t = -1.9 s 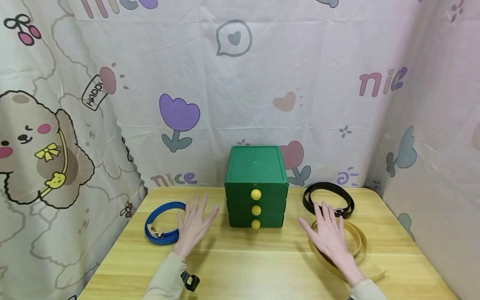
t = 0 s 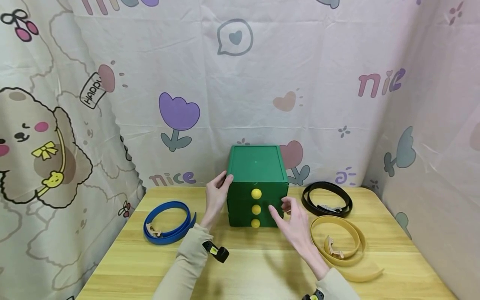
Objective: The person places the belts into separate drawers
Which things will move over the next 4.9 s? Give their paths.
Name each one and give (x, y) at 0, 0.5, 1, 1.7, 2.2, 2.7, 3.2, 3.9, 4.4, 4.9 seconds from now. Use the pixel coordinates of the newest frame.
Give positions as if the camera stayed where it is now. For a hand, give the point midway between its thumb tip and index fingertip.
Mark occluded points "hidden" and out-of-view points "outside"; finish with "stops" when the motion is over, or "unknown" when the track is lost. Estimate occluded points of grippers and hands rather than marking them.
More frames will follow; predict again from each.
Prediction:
green drawer with yellow knob: (257, 190) (257, 190) (257, 190) (257, 191) (256, 191) (257, 191) (257, 193) (257, 197) (257, 200) (257, 202)
right hand: (272, 206) (261, 203) (254, 199) (250, 197) (250, 196) (250, 199) (250, 202) (251, 209) (250, 213) (251, 217)

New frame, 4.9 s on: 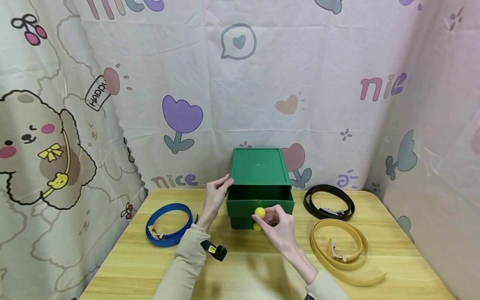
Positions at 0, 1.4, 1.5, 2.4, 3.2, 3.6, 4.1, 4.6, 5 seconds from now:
green drawer with yellow knob: (259, 204) (260, 209) (260, 210) (260, 211) stops
right hand: (254, 219) (254, 230) (254, 231) (254, 235) (254, 239) (254, 241) (254, 241) (257, 243) (266, 244)

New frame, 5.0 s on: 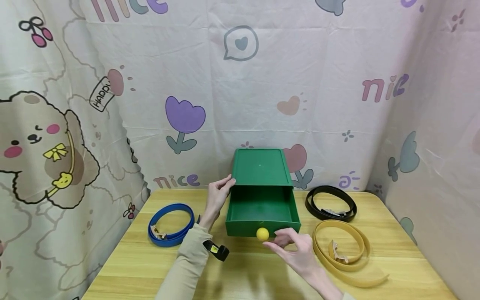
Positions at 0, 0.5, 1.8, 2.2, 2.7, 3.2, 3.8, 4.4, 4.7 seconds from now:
right hand: (268, 244) (298, 250) (343, 278) (344, 279) (349, 273) (344, 271) (341, 268) stops

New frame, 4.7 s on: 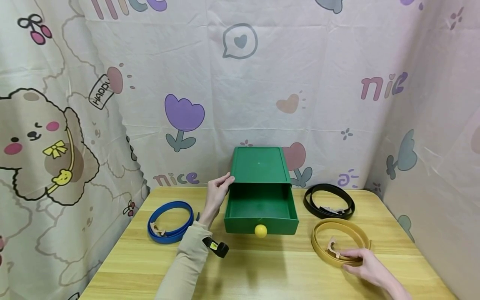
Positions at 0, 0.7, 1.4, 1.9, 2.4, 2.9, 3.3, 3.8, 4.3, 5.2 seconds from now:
coiled yellow belt: (340, 242) (339, 242) (343, 239) (344, 231) (339, 216) (332, 208) (322, 203) (308, 200) (289, 200) (271, 202)
right hand: (337, 265) (338, 266) (347, 255) (349, 249) (347, 240) (341, 231) (334, 226) (317, 222) (300, 221) (281, 217)

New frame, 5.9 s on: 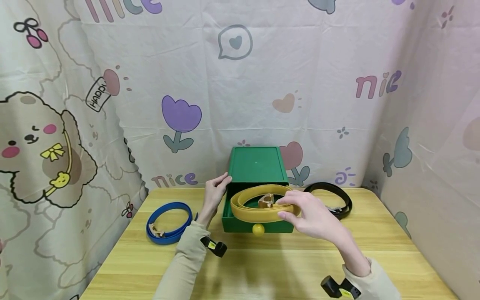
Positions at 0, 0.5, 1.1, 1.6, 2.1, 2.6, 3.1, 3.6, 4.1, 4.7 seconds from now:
coiled yellow belt: (264, 203) (260, 200) (257, 198) stops
right hand: (273, 211) (267, 208) (261, 207) (259, 208) (260, 210) (259, 212) stops

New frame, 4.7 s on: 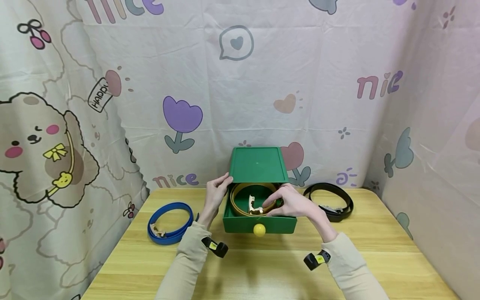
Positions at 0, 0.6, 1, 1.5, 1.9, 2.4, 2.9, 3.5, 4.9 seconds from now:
right hand: (260, 215) (261, 202) (266, 195) (269, 198) (268, 208) (260, 226) (255, 232) stops

